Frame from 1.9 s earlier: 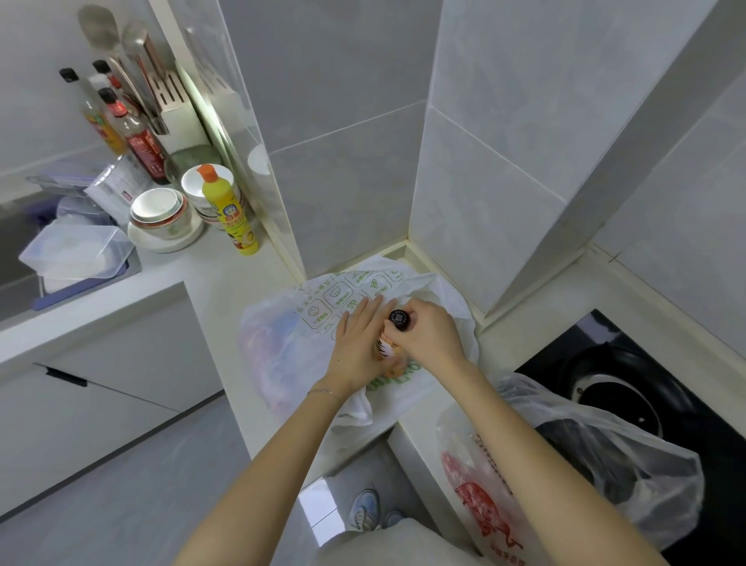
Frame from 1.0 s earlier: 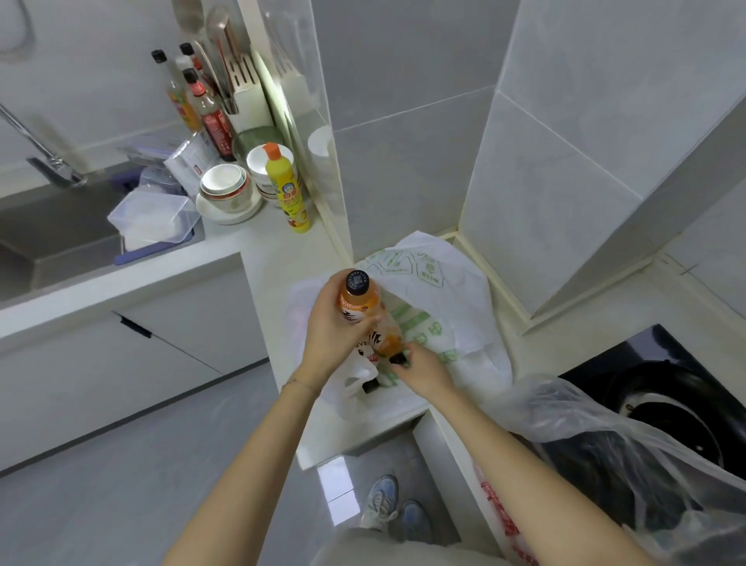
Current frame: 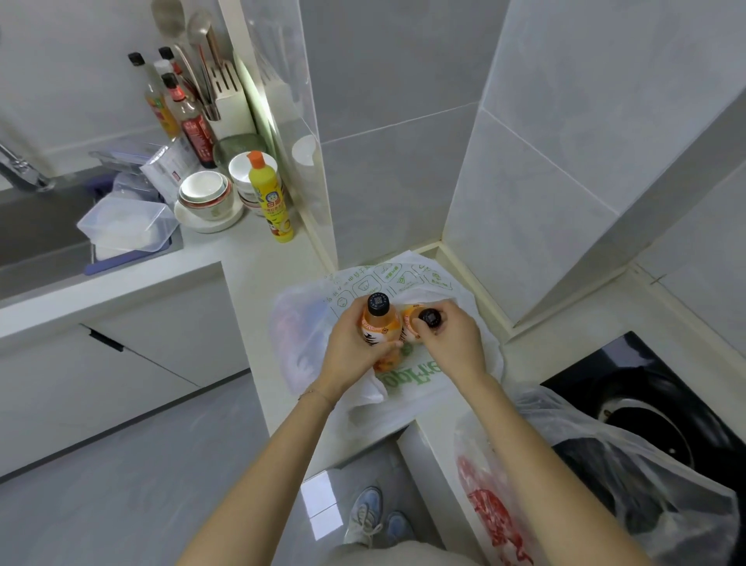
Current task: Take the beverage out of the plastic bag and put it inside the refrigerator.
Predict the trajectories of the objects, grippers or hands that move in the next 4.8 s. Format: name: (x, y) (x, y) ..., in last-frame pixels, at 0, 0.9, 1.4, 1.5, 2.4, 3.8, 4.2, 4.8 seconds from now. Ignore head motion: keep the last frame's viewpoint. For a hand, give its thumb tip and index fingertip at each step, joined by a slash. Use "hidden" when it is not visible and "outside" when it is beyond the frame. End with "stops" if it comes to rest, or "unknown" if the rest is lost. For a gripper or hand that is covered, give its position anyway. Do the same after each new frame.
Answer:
orange drink bottle with black cap: (381, 330) (391, 344) (391, 346) (390, 345) (353, 505) hidden hidden hidden
orange drink bottle with black cap: (420, 322) (428, 331) (431, 340) (433, 343) (433, 464) hidden hidden hidden
left hand: (400, 340)/(387, 303) (408, 360)/(391, 326) (407, 365)/(394, 323) (410, 369)/(393, 327) (395, 510)/(332, 463) unknown
right hand: (416, 322)/(427, 316) (413, 352)/(428, 312) (411, 363)/(431, 325) (412, 367)/(433, 330) (405, 494)/(430, 422) unknown

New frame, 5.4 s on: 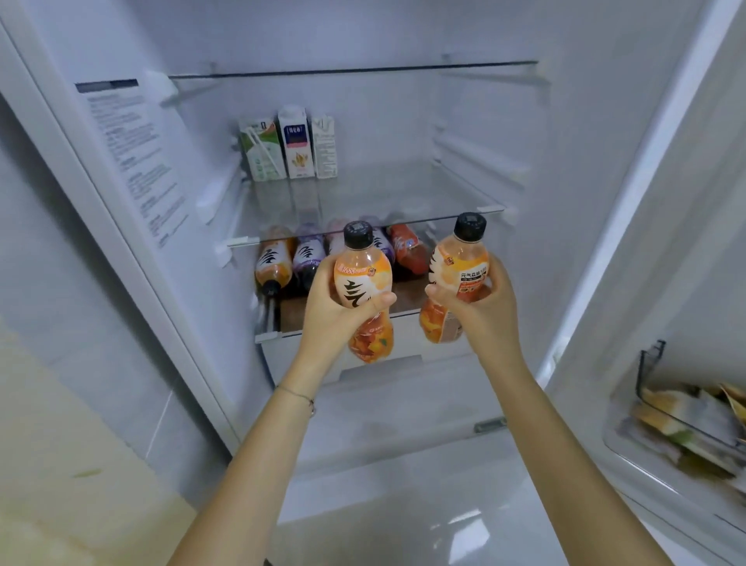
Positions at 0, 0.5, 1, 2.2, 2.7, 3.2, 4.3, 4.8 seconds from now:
orange drink bottle with black cap: (365, 294) (368, 218) (364, 179) (398, 161) (402, 165) (406, 166) (415, 145) (401, 117)
orange drink bottle with black cap: (456, 280) (458, 228) (439, 178) (476, 145) (480, 151) (476, 162) (478, 188) (426, 192)
left hand: (399, 297)/(358, 257) (396, 219)/(360, 183) (390, 163)/(358, 122) (405, 190)/(389, 134) (401, 190)/(406, 148) (396, 190)/(421, 152) (435, 165)/(421, 144) (440, 187)/(443, 142)
right hand: (427, 290)/(459, 253) (428, 237)/(464, 200) (411, 170)/(451, 131) (443, 156)/(494, 110) (449, 153)/(498, 119) (447, 164)/(490, 122) (452, 185)/(491, 151) (402, 201)/(429, 155)

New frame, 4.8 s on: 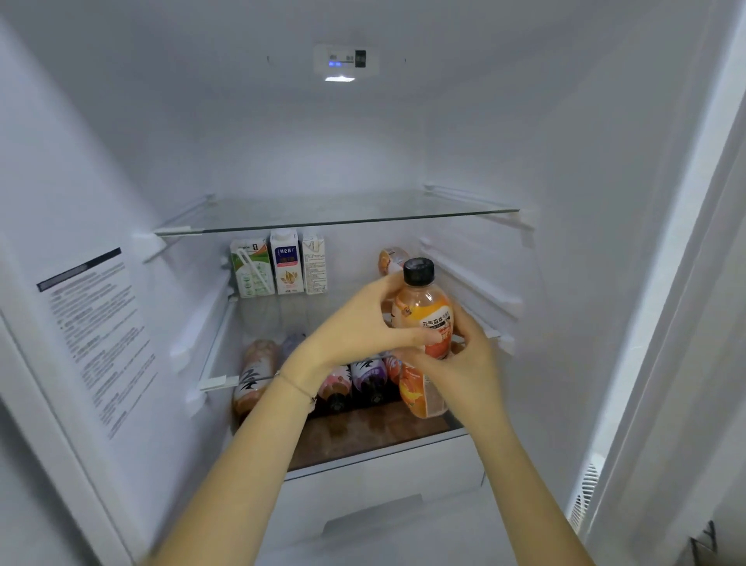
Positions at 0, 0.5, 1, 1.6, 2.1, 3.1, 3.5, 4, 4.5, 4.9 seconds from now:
orange drink bottle with black cap: (393, 263) (393, 263) (393, 263) (406, 275) (411, 276) (419, 273) (425, 273) stops
orange drink bottle with black cap: (422, 336) (394, 311) (386, 286) (376, 287) (377, 293) (388, 279) (392, 276) (391, 276) (395, 281) (395, 281)
left hand: (437, 334)/(436, 285) (412, 319)/(399, 252) (420, 313)/(394, 243) (391, 312)/(386, 271) (387, 322)/(386, 277) (411, 310)/(391, 266) (413, 307)/(395, 271) (419, 305)/(390, 260) (474, 405)/(455, 332) outside
right hand: (396, 345)/(423, 297) (381, 337)/(408, 266) (397, 338)/(418, 286) (404, 299)/(416, 278) (424, 299)/(430, 293) (444, 301)/(441, 279) (457, 302)/(450, 283) (438, 325)/(456, 288) (492, 422)/(520, 348) outside

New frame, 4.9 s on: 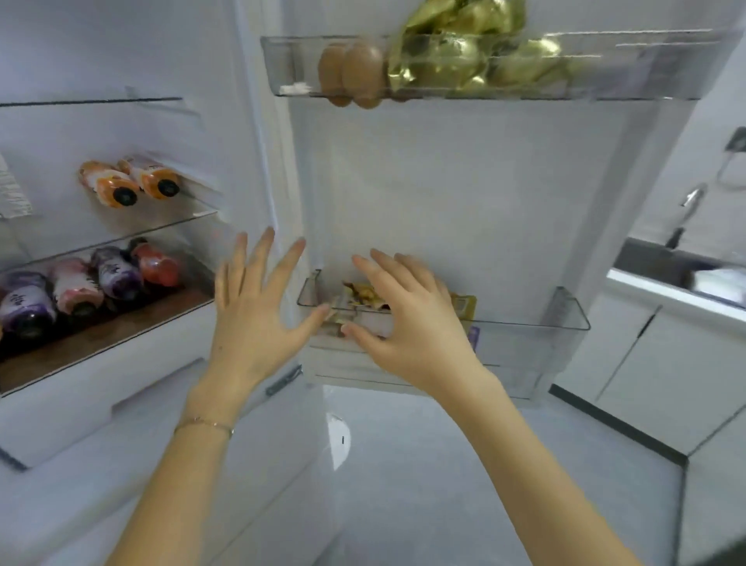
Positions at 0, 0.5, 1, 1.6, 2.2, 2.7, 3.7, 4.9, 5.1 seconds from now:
left hand: (326, 305)/(299, 239) outside/(738, 321) outside outside outside outside outside outside outside
right hand: (346, 323)/(358, 257) outside outside outside outside outside outside outside outside

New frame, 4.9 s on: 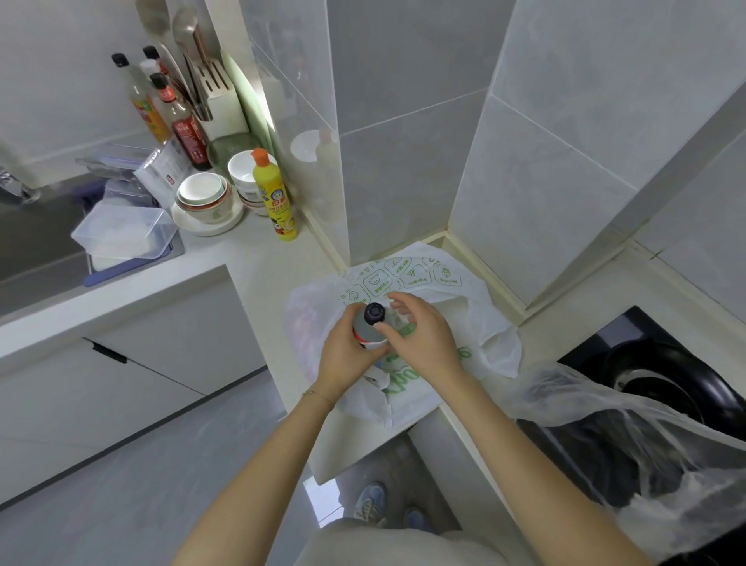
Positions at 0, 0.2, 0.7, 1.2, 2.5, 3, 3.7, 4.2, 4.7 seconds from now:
clear bottle with blue and white label: (372, 330) (359, 337) (302, 335) (294, 366) (298, 365) (307, 358) (338, 351) (343, 338) (399, 353)
pink drink bottle with black cap: hidden hidden (334, 359) (334, 359) (341, 361) (378, 365) (395, 370) (405, 355) (581, 438)
left hand: (395, 341)/(376, 313) (382, 350)/(359, 314) (331, 346)/(300, 308) (324, 381)/(294, 346) (322, 375)/(295, 344) (333, 369)/(304, 339) (363, 365)/(336, 328) (367, 347)/(342, 308) (429, 348)/(390, 303)
right hand: (379, 325)/(388, 296) (390, 318)/(396, 295) (356, 329)/(355, 304) (346, 335)/(347, 301) (362, 369)/(376, 362) (376, 330)/(391, 323) (377, 375)/(398, 322) (389, 350)/(424, 316) (449, 336)/(473, 278)

